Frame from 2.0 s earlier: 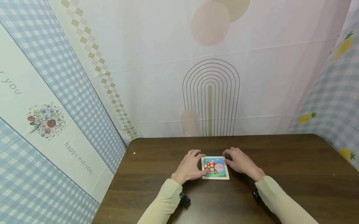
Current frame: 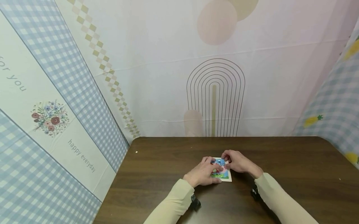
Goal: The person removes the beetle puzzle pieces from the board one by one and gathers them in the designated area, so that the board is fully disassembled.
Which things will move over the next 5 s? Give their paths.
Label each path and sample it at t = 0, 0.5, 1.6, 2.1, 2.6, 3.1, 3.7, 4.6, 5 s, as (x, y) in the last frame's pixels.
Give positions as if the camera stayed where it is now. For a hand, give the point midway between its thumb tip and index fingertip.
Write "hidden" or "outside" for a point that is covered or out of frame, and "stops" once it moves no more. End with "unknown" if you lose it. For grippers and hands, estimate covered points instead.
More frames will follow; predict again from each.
blue sky corner puzzle piece: (222, 162) (223, 163) (224, 163) (226, 163) (241, 160) (259, 159) (264, 158) stops
left hand: (223, 176) (223, 176) (223, 176) (223, 175) (222, 174) (222, 174) (222, 174) (219, 170) (219, 170)
right hand: (225, 163) (224, 165) (226, 165) (227, 165) (243, 161) (260, 159) (267, 158) (259, 157) (237, 163)

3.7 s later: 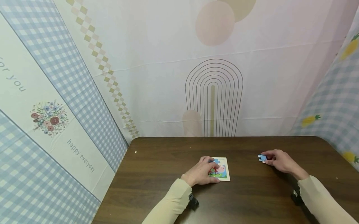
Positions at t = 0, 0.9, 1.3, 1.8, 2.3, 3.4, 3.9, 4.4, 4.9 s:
right hand: (265, 158) (257, 157) (236, 163) (225, 169) (226, 168) (224, 164) (224, 167) stops

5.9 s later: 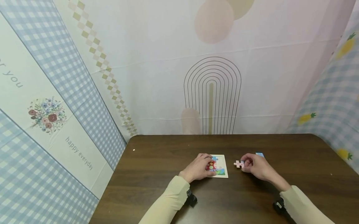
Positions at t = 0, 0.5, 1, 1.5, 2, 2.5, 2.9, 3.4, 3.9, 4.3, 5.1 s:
pink beetle face puzzle piece: (240, 164) (256, 165) (263, 166) stops
right hand: (242, 166) (260, 166) (266, 167) (267, 167) (264, 165) (237, 170) (225, 173) (224, 173) stops

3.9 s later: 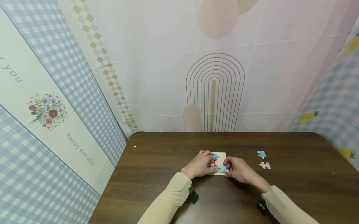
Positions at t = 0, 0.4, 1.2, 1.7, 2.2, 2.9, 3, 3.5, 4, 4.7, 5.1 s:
blue and green corner puzzle piece: (222, 169) (221, 170) (222, 171) (228, 171) (251, 173) (271, 179) stops
right hand: (225, 171) (223, 171) (223, 173) (230, 173) (253, 176) (272, 180) (272, 180) (272, 179) (255, 167) (220, 157) (219, 158)

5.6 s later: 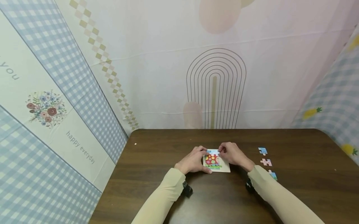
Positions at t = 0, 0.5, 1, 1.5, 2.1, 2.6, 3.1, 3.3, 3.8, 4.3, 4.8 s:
blue sky edge puzzle piece: (214, 152) (214, 152) (220, 152) (237, 152) (249, 150) stops
right hand: (221, 154) (220, 153) (225, 153) (243, 152) (254, 151) (255, 151) (255, 150) (250, 151) (229, 158) (220, 159) (219, 160)

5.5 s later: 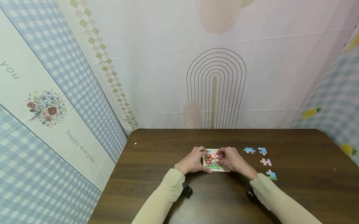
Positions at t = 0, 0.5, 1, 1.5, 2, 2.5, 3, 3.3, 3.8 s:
red spotted center puzzle piece: (215, 157) (218, 158) (232, 159) (248, 160) (253, 161) stops
right hand: (218, 160) (221, 159) (235, 161) (250, 163) (256, 163) (256, 162) (245, 161) (230, 164) (218, 167)

